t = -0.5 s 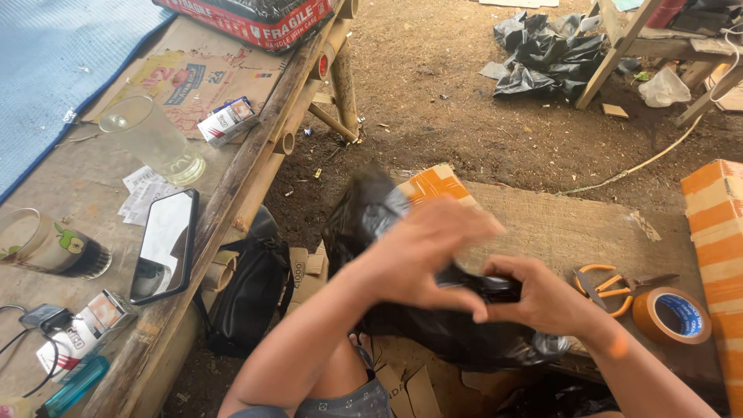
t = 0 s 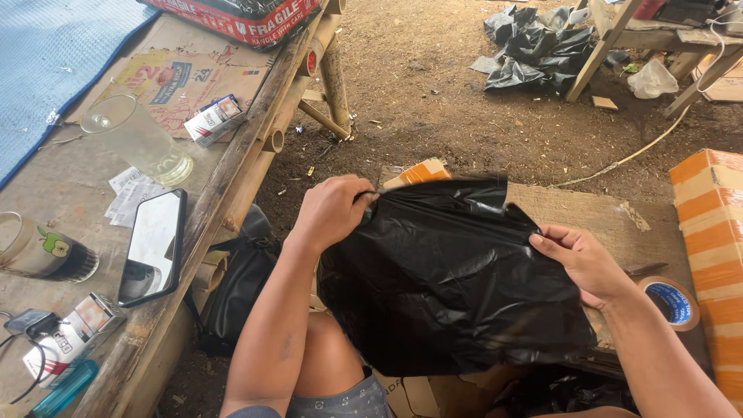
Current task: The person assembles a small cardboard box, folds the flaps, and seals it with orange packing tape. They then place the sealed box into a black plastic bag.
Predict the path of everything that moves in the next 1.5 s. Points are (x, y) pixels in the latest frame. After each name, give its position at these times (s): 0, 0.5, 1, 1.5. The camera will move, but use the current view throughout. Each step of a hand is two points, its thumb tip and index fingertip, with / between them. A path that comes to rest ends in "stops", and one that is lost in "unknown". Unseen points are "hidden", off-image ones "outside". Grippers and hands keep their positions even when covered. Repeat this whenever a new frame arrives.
black plastic bag: (447, 276) (466, 300) (449, 278) (469, 279)
left hand: (378, 195)/(376, 190) (477, 283)/(487, 231) (436, 239)/(425, 177) (446, 237)/(442, 198)
right hand: (531, 240)/(518, 239) (500, 254)/(494, 260) (506, 250)/(490, 239) (507, 234)/(494, 245)

